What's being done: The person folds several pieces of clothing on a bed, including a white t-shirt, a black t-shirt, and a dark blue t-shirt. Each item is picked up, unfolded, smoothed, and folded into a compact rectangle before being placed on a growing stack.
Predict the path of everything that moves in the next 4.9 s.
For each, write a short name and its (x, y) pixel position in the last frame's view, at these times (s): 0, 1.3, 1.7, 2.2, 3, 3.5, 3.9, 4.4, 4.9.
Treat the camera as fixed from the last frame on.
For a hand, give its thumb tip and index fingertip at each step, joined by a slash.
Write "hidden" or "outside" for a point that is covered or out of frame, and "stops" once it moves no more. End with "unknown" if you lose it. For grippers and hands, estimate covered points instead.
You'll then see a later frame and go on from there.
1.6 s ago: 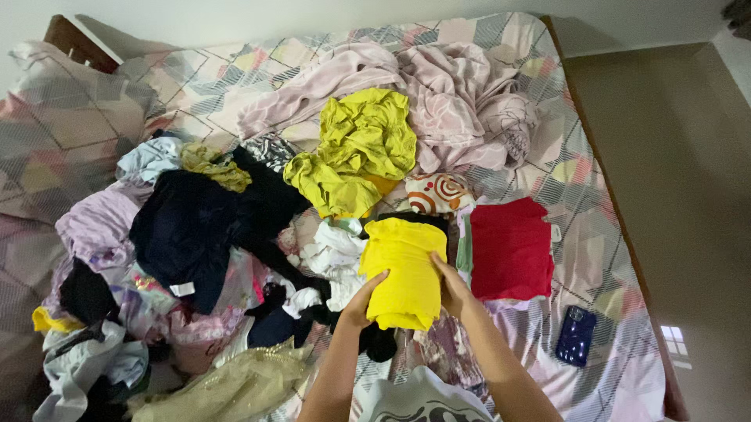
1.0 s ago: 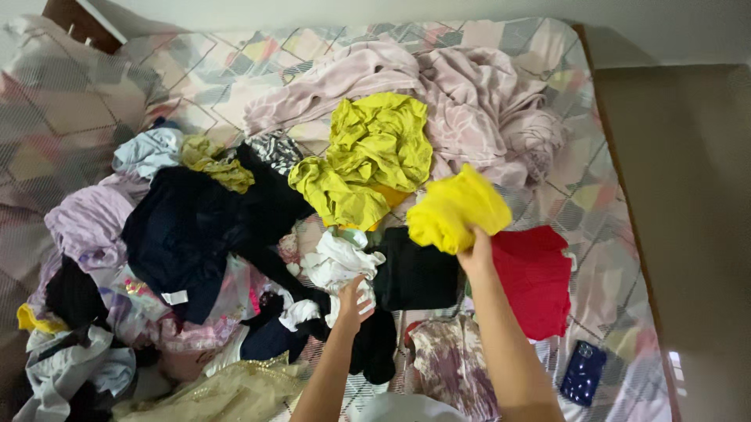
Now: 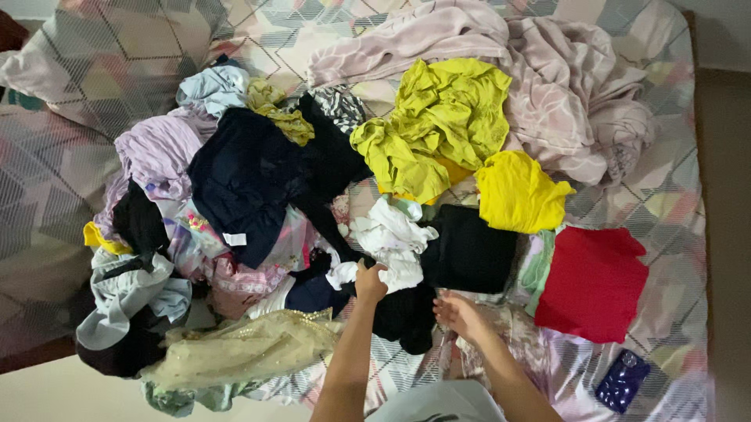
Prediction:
white t-shirt: (392, 241) (376, 321) (409, 379) outside (431, 397) outside (574, 413) (562, 366) (564, 388)
left hand: (381, 284)/(387, 267) (384, 263)/(381, 247) (294, 276)/(316, 256) (421, 329)/(421, 300) (373, 296)/(390, 256) (374, 261)/(379, 225) (467, 263)/(466, 253) (374, 289)/(375, 267) (333, 268)/(352, 256)
right hand: (444, 296)/(438, 292) (416, 267)/(415, 263) (497, 270)/(507, 255) outside/(399, 409) (569, 292)/(560, 284) (625, 347)/(612, 323) (661, 326)/(653, 290) outside outside

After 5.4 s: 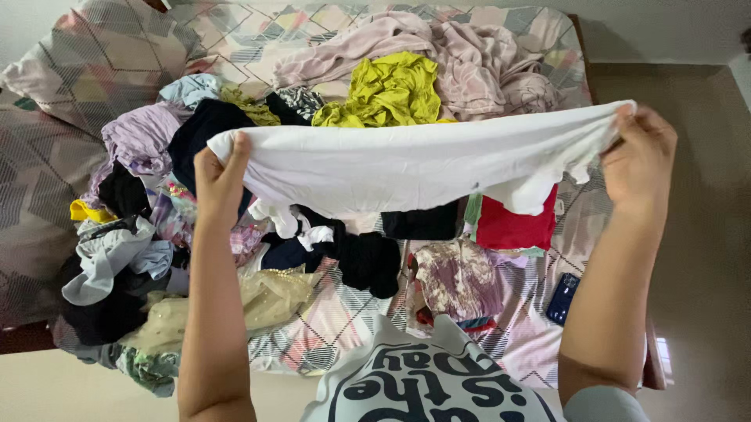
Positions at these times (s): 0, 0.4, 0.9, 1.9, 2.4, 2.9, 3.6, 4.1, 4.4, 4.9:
white t-shirt: (417, 164) (424, 188) (406, 168) (394, 212) (420, 193) (390, 253) (450, 278) (452, 284) (451, 279) (460, 292)
left hand: (242, 135)/(254, 152) (231, 142)/(242, 167) (242, 133)/(234, 114) (391, 178)/(406, 146) (368, 193)/(364, 190) (400, 235)/(413, 231) (437, 263)/(433, 263) (451, 317)/(442, 288) (440, 306)/(436, 291) (369, 296)/(367, 293)
right hand: (628, 111)/(622, 117) (652, 120)/(654, 121) (564, 143)/(588, 84) (414, 200)/(423, 163) (407, 163)/(412, 182) (375, 229)/(382, 228) (467, 274)/(476, 270) (456, 312)/(465, 286) (455, 308)/(455, 291) (400, 299)/(395, 289)

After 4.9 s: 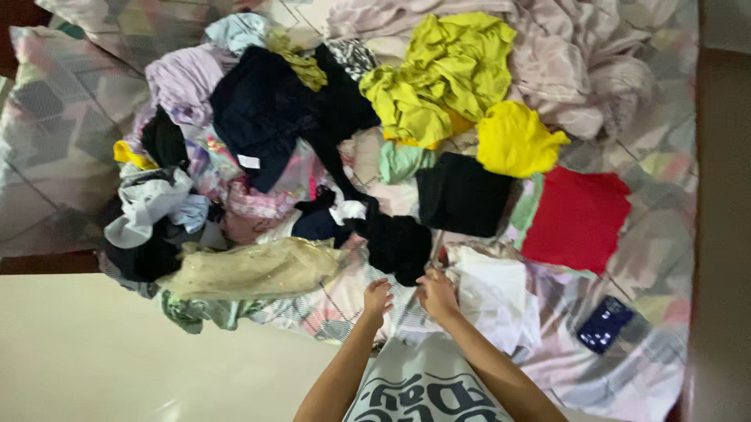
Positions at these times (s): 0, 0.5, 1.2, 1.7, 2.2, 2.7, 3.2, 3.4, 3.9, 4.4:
small black garment: (398, 246) (399, 250) (372, 210) (399, 193) (402, 223) (423, 235) (447, 243) (444, 247) (444, 247) (412, 217)
left hand: (390, 283)/(389, 277) (338, 276)/(342, 272) (372, 239)/(363, 212) (355, 207)/(351, 190) (408, 222)/(405, 213) (366, 252)/(345, 232) (350, 209)/(331, 187) (345, 215)/(343, 194) (397, 207)/(412, 197) (407, 180)/(421, 174)
right hand: (423, 293)/(419, 281) (385, 276)/(397, 257) (402, 204)/(399, 192) (475, 201)/(479, 166) (404, 238)/(406, 197) (499, 198)/(504, 187) (520, 218)/(546, 214) (527, 230)/(531, 196) (592, 137)/(573, 134) (477, 210)/(441, 203)

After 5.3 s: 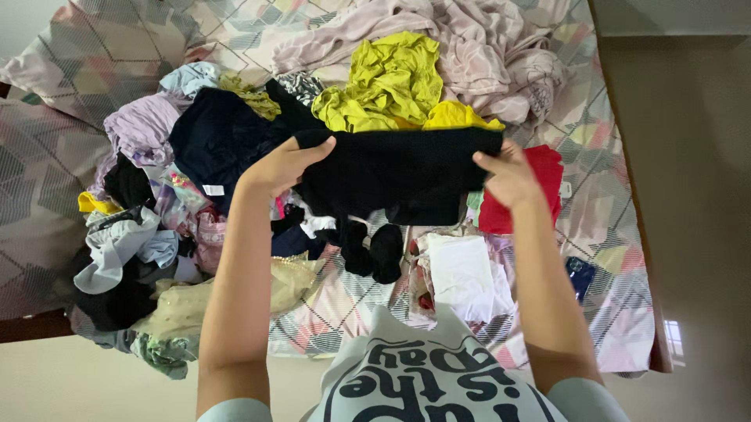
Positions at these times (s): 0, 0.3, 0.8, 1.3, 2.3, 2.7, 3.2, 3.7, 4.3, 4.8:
small black garment: (397, 170) (412, 161) (408, 155) (390, 183) (421, 184) (430, 202) (458, 131) (448, 118) stops
small black garment: (386, 253) (386, 253) (386, 253) (386, 253) (386, 253) (386, 253) (386, 253) (386, 253) (388, 254) (407, 202)
left hand: (331, 142)/(335, 149) (320, 133)/(302, 157) (342, 127)/(328, 94) (387, 180)/(413, 137) (401, 184)/(409, 146) (394, 187)/(397, 175) (376, 239)/(377, 245) (377, 284)/(375, 278) (405, 282)/(398, 277) (398, 212)/(407, 185)
right hand: (476, 155)/(474, 141) (513, 131)/(516, 129) (487, 144)/(518, 70) (413, 210)/(406, 173) (427, 169)/(436, 135) (438, 190)/(451, 192) (476, 126)/(474, 132) (490, 183)/(487, 180) (473, 235)/(470, 233) (449, 215)/(439, 218)

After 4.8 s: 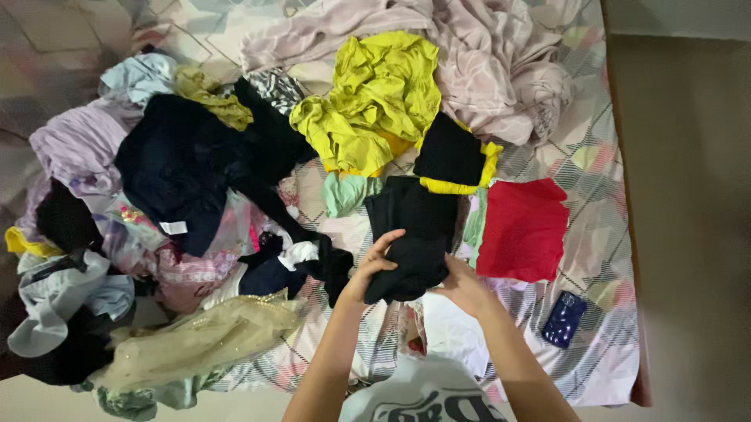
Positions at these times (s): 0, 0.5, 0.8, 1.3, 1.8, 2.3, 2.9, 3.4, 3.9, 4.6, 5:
small black garment: (407, 268) (429, 260) (431, 284) (445, 289) (461, 349) (466, 396) (450, 379) (512, 356) (538, 341) (418, 276) (401, 272)
left hand: (394, 266)/(404, 230) (363, 254)/(363, 238) (341, 235)/(342, 225) (309, 242)/(308, 224) (309, 279)/(298, 230) (326, 279)/(311, 228) (279, 263)/(268, 236) (341, 267)/(330, 217) (422, 277)/(444, 264) (380, 228)/(420, 215) (352, 212)/(394, 206)
right hand: (447, 254)/(435, 253) (486, 228)/(480, 225) (530, 224)/(520, 224) (529, 277)/(562, 206) (567, 338)/(661, 222) (587, 324)/(594, 287) (628, 327)/(657, 324) (604, 368)/(748, 276) (623, 366)/(737, 224) (501, 247)/(409, 238) (472, 252)/(430, 222)

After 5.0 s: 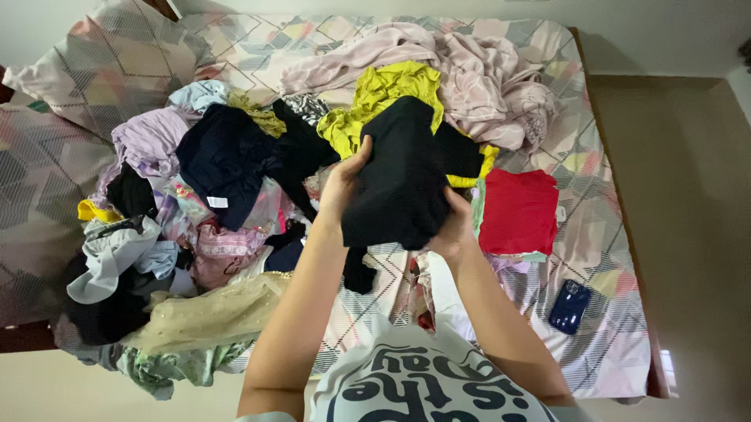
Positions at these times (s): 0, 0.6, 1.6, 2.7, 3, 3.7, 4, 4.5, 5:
small black garment: (397, 178) (440, 183) (429, 183) (398, 209) (401, 203) (448, 160) stops
small crumpled black garment: (358, 273) (358, 273) (358, 273) (358, 273) (358, 273) (358, 273) (358, 273) (360, 269) (402, 269)
left hand: (364, 141)/(392, 143) (347, 175)/(352, 165) (341, 169)/(340, 176) (361, 211)/(396, 200) (360, 192)/(401, 181) (361, 247)/(373, 256) (360, 277)/(359, 282) (381, 277)/(370, 280) (398, 264)/(403, 264)
right hand: (452, 184)/(422, 173) (521, 173)/(533, 160) (511, 159)/(515, 125) (359, 224)/(361, 209) (399, 174)/(413, 158) (464, 179)/(467, 183) (454, 212)/(453, 213) (445, 254)/(442, 255) (432, 264)/(424, 273)

